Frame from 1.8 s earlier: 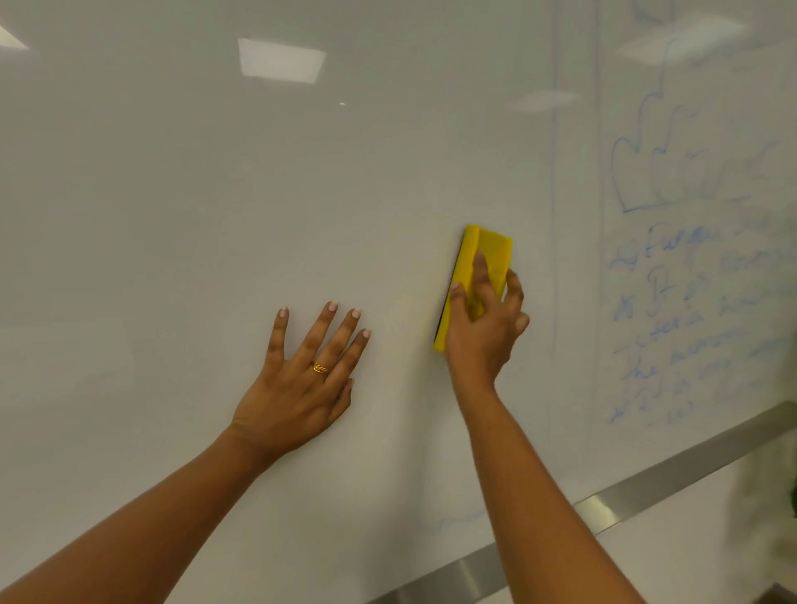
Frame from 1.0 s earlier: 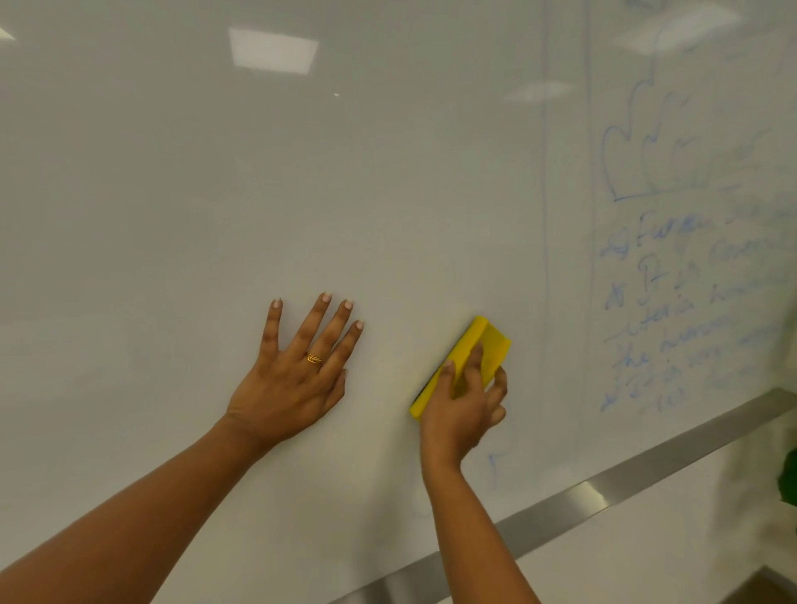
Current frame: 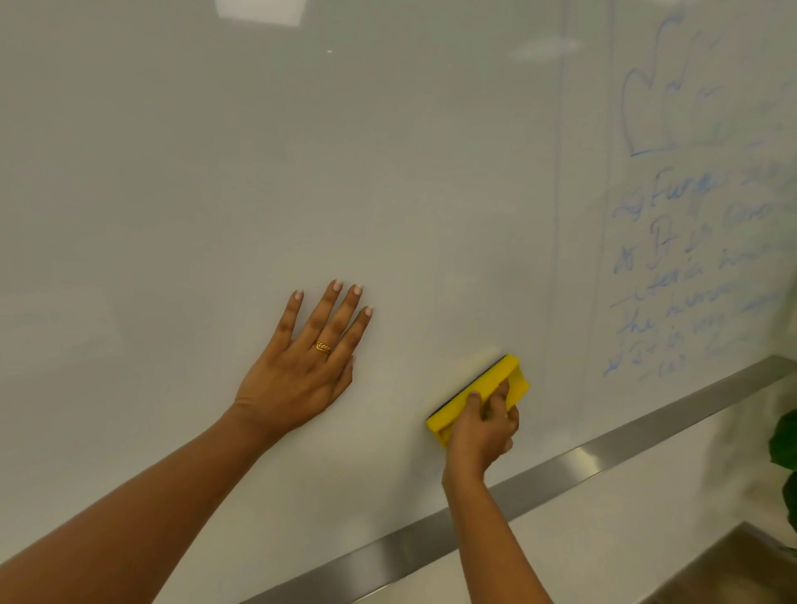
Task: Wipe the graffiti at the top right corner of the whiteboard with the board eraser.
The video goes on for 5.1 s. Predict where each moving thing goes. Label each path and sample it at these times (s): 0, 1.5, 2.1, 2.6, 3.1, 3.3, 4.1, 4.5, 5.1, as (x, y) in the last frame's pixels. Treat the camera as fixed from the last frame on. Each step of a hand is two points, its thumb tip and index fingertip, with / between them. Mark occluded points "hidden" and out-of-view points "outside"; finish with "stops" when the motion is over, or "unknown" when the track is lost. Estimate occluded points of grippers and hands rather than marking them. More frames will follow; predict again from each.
yellow board eraser: (478, 399) (382, 422) (439, 468) (470, 479) (466, 357) (481, 364) (483, 401) (498, 386) (525, 459)
left hand: (349, 347)/(363, 297) (350, 357)/(370, 316) (401, 389)/(420, 344) (404, 389)/(422, 344) (407, 390)/(424, 346) (406, 390)/(425, 346) (406, 389)/(425, 346) (412, 385)/(430, 344) (450, 374)/(477, 333)
right hand: (478, 394)/(502, 381) (355, 427)/(385, 399) (431, 471)/(467, 455) (475, 468)/(499, 460) (461, 359)/(490, 337) (480, 365)/(509, 344) (489, 398)/(512, 384) (503, 381)/(528, 368) (540, 447)/(557, 452)

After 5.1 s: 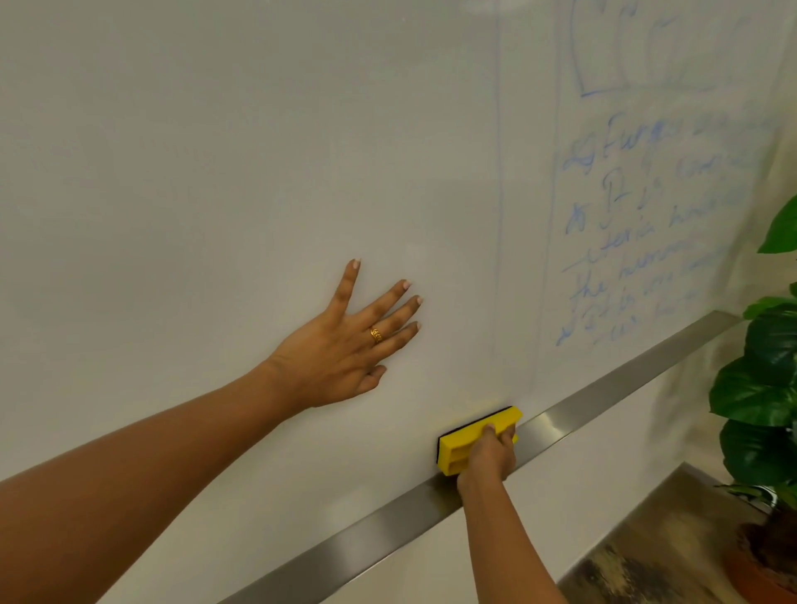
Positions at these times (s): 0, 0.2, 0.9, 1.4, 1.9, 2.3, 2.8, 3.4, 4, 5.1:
yellow board eraser: (478, 438) (473, 428) (476, 300) (479, 366) (492, 221) (487, 118) (499, 183) (505, 49) outside outside
left hand: (387, 359)/(415, 310) (388, 358)/(417, 310) (390, 358)/(417, 308) (391, 355)/(412, 309) (384, 236)/(404, 212) (343, 87)/(362, 36) (338, 85)/(352, 29) outside outside outside
right hand: (492, 426)/(511, 428) (486, 415)/(508, 412) (484, 293)/(511, 277) (484, 352)/(506, 341) (491, 198)/(518, 176) (482, 93)/(512, 59) (494, 157)/(522, 134) (490, 40)/outside outside outside

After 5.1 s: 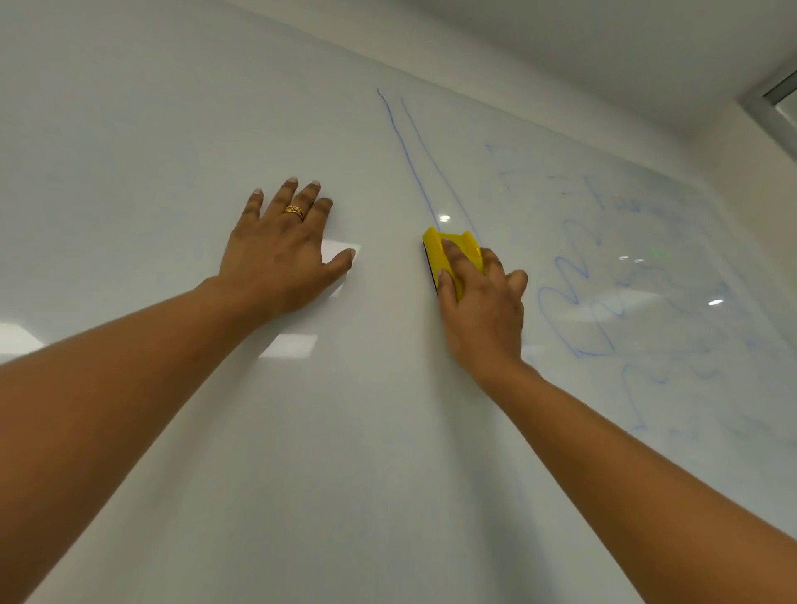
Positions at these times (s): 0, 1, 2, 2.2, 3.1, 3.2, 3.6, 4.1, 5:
yellow board eraser: (456, 269) (433, 207) (425, 190) (415, 167) (382, 95) (367, 89) (390, 91) (404, 97) (454, 149)
left hand: (349, 239)/(325, 184) (361, 230)/(327, 200) (350, 195)/(332, 159) (350, 190)/(331, 153) (354, 151)/(330, 120) (354, 144)/(329, 115) (352, 154)/(332, 118) (350, 155)/(330, 118) (348, 178)/(323, 138)
right hand: (445, 267)/(448, 232) (427, 220)/(436, 178) (428, 210)/(425, 172) (417, 184)/(412, 148) (381, 107)/(376, 94) (370, 100)/(365, 83) (398, 107)/(397, 82) (408, 108)/(404, 93) (456, 162)/(460, 133)

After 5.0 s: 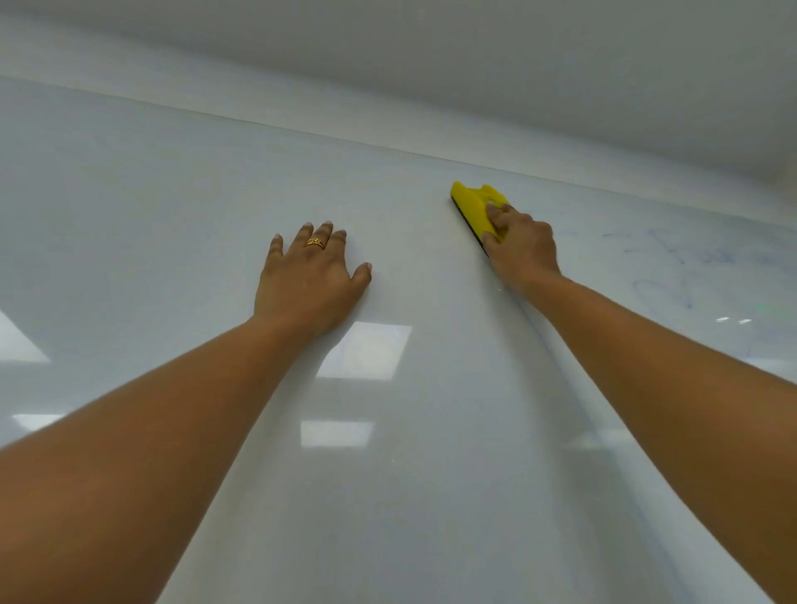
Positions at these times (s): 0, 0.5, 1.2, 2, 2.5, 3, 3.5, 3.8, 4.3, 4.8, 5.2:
yellow board eraser: (483, 217) (448, 249) (492, 243) (530, 346) (509, 307) (578, 410) outside outside outside outside hidden
left hand: (362, 257)/(338, 221) (365, 266)/(339, 226) (383, 291)/(349, 244) (437, 354)/(387, 295) (427, 368)/(390, 304) (435, 411)/(392, 339) (446, 553)/(396, 441) outside/(396, 506) outside/(401, 577) outside outside
right hand: (487, 229)/(489, 200) (447, 270)/(447, 224) (506, 261)/(507, 221) (547, 393)/(548, 319) (518, 328)/(524, 287) (589, 453)/(595, 387) outside outside outside outside unknown

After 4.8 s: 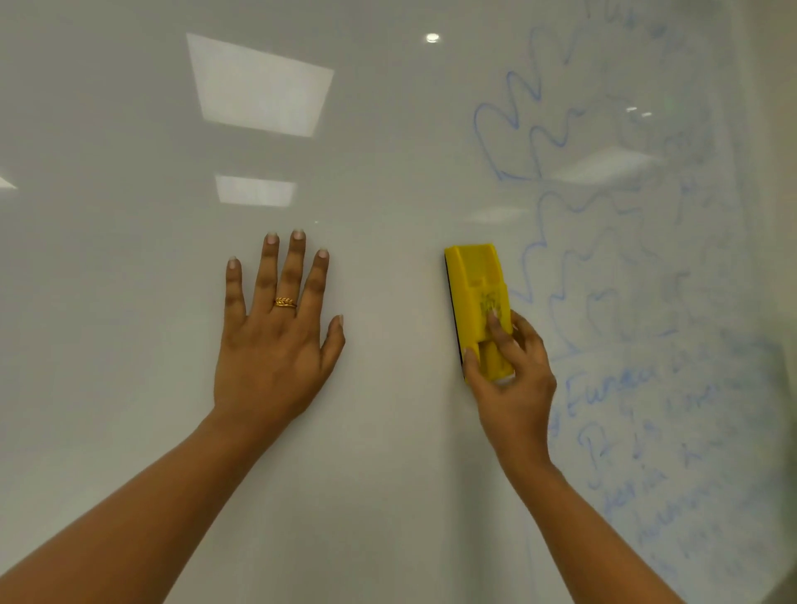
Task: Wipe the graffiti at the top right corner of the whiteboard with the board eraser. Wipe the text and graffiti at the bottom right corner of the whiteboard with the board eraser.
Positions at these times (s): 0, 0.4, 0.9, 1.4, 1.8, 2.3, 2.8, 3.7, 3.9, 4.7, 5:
yellow board eraser: (481, 311) (496, 414) (459, 292) (483, 362) (500, 471) (468, 430) (492, 452) (487, 542) (487, 539) outside outside
left hand: (334, 311)/(312, 245) (337, 337)/(316, 271) (341, 347)/(325, 286) (352, 376)/(339, 308) (359, 425)/(345, 353) (354, 466)/(362, 390) (386, 531)/(409, 456) (393, 540)/(408, 465) (401, 569)/(412, 489) outside/(432, 561) outside/(435, 563)
right hand: (464, 349)/(491, 307) (473, 460)/(512, 405) (431, 303)/(473, 259) (455, 381)/(497, 335) (466, 489)/(519, 448) (433, 440)/(484, 402) (460, 463)/(509, 432) (457, 542)/(511, 522) (451, 547)/(505, 517) outside outside

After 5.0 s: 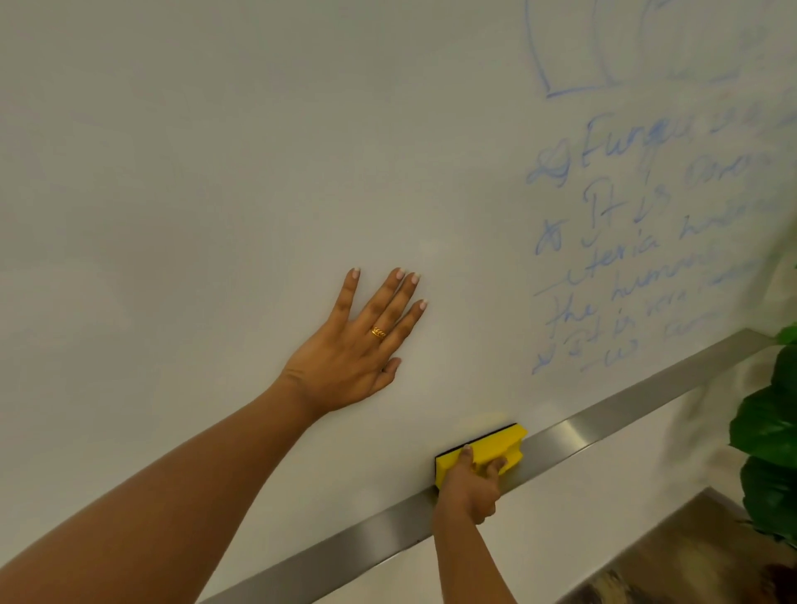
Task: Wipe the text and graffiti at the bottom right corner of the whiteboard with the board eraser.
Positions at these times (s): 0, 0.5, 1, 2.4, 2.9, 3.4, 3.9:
yellow board eraser: (479, 455) (448, 410) (479, 437) outside outside outside outside
left hand: (402, 347)/(421, 290) (400, 351)/(422, 297) (400, 353)/(421, 300) outside outside outside outside
right hand: (472, 447)/(503, 458) (428, 422)/(473, 416) (458, 444)/(501, 442) outside outside outside unknown

